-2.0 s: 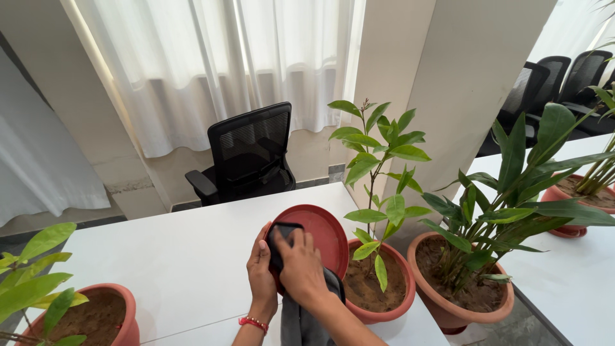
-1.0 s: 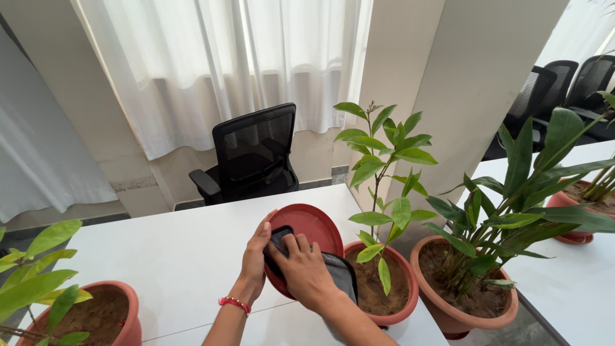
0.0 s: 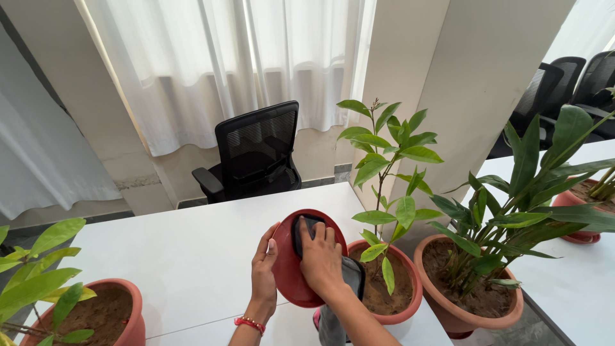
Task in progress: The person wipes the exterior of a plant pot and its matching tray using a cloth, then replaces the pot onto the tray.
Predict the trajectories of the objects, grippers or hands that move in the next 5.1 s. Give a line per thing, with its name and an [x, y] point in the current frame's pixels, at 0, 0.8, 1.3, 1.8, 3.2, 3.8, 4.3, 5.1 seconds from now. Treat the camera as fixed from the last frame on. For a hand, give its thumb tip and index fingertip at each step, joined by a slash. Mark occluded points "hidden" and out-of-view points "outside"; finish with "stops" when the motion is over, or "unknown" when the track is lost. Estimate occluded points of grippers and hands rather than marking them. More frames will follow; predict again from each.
red plastic pot tray: [307, 258] [301, 256] [302, 258] [298, 255] [298, 243] [348, 253] [359, 248] [351, 250]
grey and pink cloth: [338, 284] [336, 283] [336, 281] [336, 292] [324, 318] [324, 326] [325, 328] [327, 322]
left hand: [271, 238]/[281, 225] [264, 238]/[274, 225] [267, 234]/[278, 220] [265, 235]/[273, 222] [274, 228]/[273, 213] [332, 251]/[338, 224] [344, 262]/[354, 232] [335, 260]/[343, 230]
right hand: [309, 255]/[302, 219] [308, 250]/[296, 217] [293, 258]/[277, 229] [324, 255]/[319, 226] [340, 307]/[332, 290] [339, 322]/[331, 307] [340, 322]/[332, 307] [343, 319]/[335, 302]

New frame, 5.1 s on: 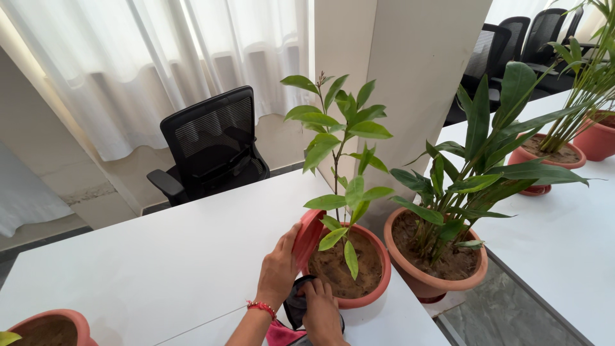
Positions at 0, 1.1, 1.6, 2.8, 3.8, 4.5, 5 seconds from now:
red plastic pot tray: [307, 240] [269, 252] [268, 262] [269, 243] [253, 265] [244, 270] [246, 266]
grey and pink cloth: [295, 315] [301, 291] [289, 300] [290, 304] [287, 289] [276, 290] [281, 283]
left hand: [293, 253]/[296, 221] [228, 243]/[236, 226] [243, 250]/[244, 234] [269, 238]/[252, 228] [263, 245]/[270, 248] [258, 278]/[263, 263] [257, 279]/[260, 264]
right hand: [312, 309]/[302, 294] [250, 261]/[240, 246] [291, 254]/[292, 239] [290, 235]/[286, 236] [248, 232]/[247, 218] [248, 215]/[248, 211] [274, 196]/[266, 209]

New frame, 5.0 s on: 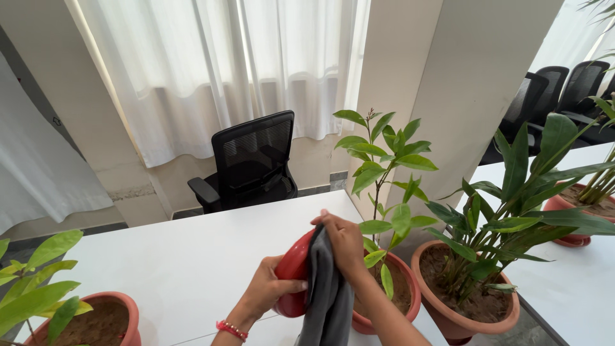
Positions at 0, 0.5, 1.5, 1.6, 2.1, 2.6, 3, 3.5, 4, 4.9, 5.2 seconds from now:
red plastic pot tray: [296, 272] [303, 252] [289, 275] [290, 276] [277, 266] [277, 262] [282, 265] [280, 252] [275, 259] [292, 253] [271, 258]
grey and pink cloth: [326, 293] [329, 300] [322, 298] [323, 298] [321, 295] [303, 290] [306, 302] [302, 293] [304, 303] [292, 303] [293, 309]
left hand: [306, 285]/[308, 272] [295, 273]/[296, 259] [286, 279]/[281, 266] [282, 277]/[277, 265] [268, 262]/[260, 255] [286, 257]/[270, 252] [277, 245]/[271, 254] [233, 243]/[251, 246] [246, 244]/[260, 254] [239, 255]/[259, 247] [241, 256]/[258, 255]
right hand: [328, 211]/[316, 222] [359, 229]/[342, 241] [332, 220]/[338, 247] [338, 223]/[341, 250] [334, 224]/[339, 252] [303, 234]/[313, 225] [291, 251]/[299, 224] [264, 289]/[261, 262] [288, 232]/[294, 209] [251, 253]/[249, 232] [288, 218]/[289, 206]

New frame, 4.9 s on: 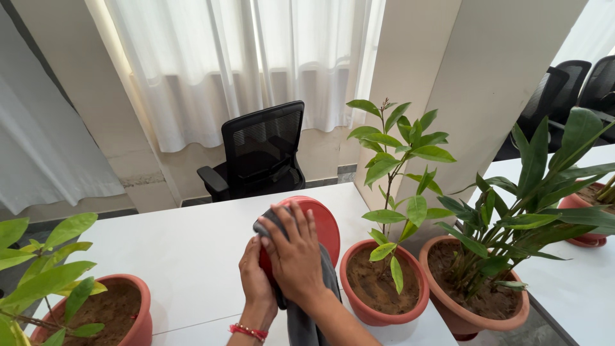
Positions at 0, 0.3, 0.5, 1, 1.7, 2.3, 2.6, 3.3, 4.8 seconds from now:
red plastic pot tray: [304, 240] [283, 245] [290, 242] [290, 230] [290, 252] [292, 248] [296, 243] [276, 242] [287, 235]
grey and pink cloth: [304, 288] [305, 295] [308, 293] [306, 289] [315, 274] [316, 292] [316, 297] [308, 294] [313, 299]
left hand: [251, 240]/[271, 233] [254, 241]/[270, 241] [254, 240]/[271, 243] [242, 245]/[260, 241] [286, 249]/[288, 229] [293, 250]/[286, 240] [290, 245]/[281, 237] [259, 251]/[252, 228] [277, 233]/[271, 226]
right hand: [265, 238]/[263, 217] [301, 205]/[303, 194] [325, 212]/[325, 204] [336, 230]/[329, 226] [278, 245]/[268, 227] [325, 215]/[325, 204] [334, 234]/[331, 229] [326, 232]/[325, 222] [333, 234]/[331, 223]

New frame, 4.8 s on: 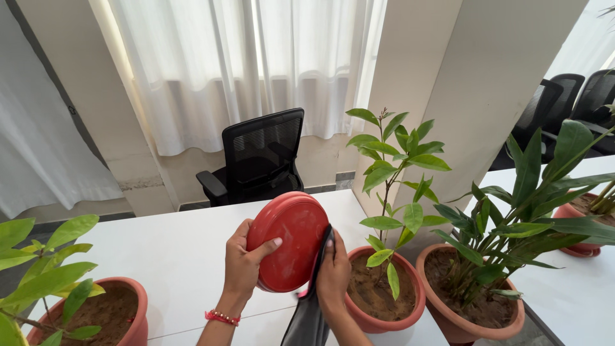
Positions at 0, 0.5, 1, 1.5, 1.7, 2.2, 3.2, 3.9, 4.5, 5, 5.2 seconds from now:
red plastic pot tray: [287, 241] [264, 246] [245, 277] [292, 262] [287, 256] [294, 251] [292, 244] [276, 244] [280, 252] [271, 286] [275, 294]
grey and pink cloth: [311, 306] [305, 289] [283, 265] [284, 283] [279, 278] [286, 278] [278, 281] [296, 300] [289, 323] [321, 341] outside
left hand: [278, 239]/[271, 232] [250, 238]/[244, 237] [251, 265]/[258, 260] [260, 257]/[259, 255] [245, 252]/[249, 248] [244, 247]/[259, 240] [244, 249]/[263, 242] [240, 252]/[255, 248] [287, 282]/[281, 259] [277, 317]/[276, 312] [278, 326]/[281, 319]
right hand: [332, 241]/[331, 230] [333, 234]/[323, 227] [304, 188]/[297, 174] [269, 245]/[272, 232] [253, 287]/[267, 246] [267, 261]/[256, 225] [261, 269]/[244, 235] [308, 261]/[317, 234] [301, 301]/[299, 278] [339, 331]/[344, 301] [342, 339]/[348, 306]

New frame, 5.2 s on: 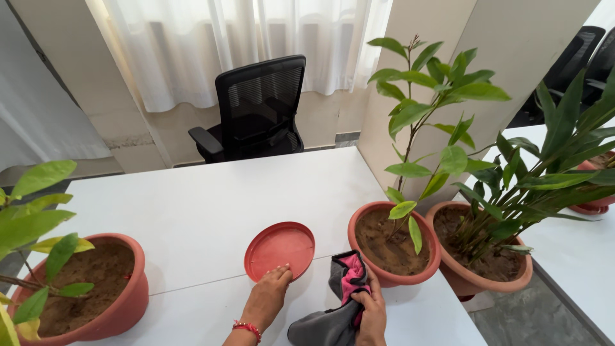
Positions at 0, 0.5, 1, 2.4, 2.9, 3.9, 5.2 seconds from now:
red plastic pot tray: [280, 252] [287, 266] [292, 266] stops
grey and pink cloth: [334, 306] [339, 314] [341, 315] [405, 300] [428, 279] [435, 254] [387, 298]
left hand: [285, 283]/[288, 276] [289, 296]/[295, 288] [296, 296]/[299, 288] [361, 228]/[354, 214] stops
right hand: [356, 295]/[360, 263] [359, 306]/[362, 273] [362, 313]/[365, 280] [433, 284]/[438, 259] [448, 244]/[439, 220] [436, 230]/[430, 212] [413, 285]/[423, 274]

